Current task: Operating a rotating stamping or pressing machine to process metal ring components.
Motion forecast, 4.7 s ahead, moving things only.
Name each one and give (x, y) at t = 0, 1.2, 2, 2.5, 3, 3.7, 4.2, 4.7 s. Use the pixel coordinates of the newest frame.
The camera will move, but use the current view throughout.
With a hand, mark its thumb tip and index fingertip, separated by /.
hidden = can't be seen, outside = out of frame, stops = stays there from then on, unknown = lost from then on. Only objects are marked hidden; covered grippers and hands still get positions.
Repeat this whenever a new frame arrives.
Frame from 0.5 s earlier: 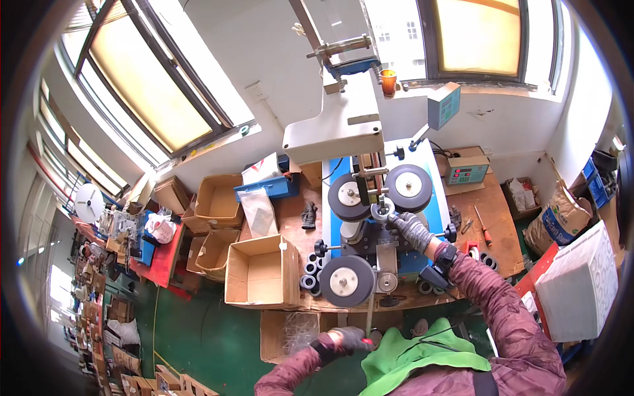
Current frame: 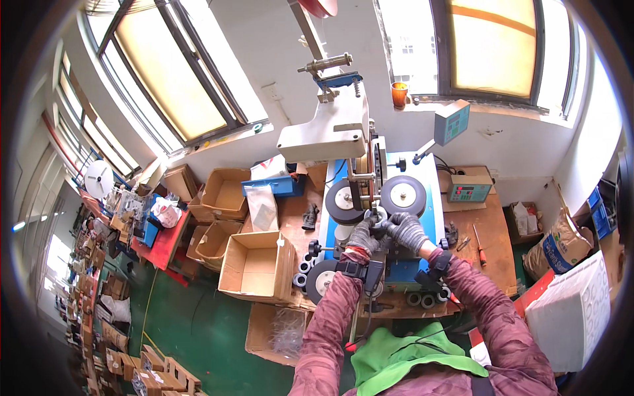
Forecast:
gray metal ring: (379, 215) (412, 339) hidden hidden hidden hidden hidden hidden
gray metal ring: hidden hidden (490, 381) (489, 381) (459, 325) (382, 236) (375, 219) (375, 219)
left hand: (372, 216)/(377, 215) (409, 336)/(413, 333) (311, 301)/(310, 297) (298, 327)/(295, 325) (317, 344)/(316, 343) (253, 324)/(256, 325) (332, 249)/(344, 243) (376, 228)/(382, 223)
right hand: (386, 225)/(390, 224) (421, 314)/(423, 318) (462, 391)/(457, 393) (483, 381)/(494, 384) (449, 335)/(466, 325) (380, 248)/(387, 227) (376, 232)/(383, 206) (379, 230)/(382, 207)

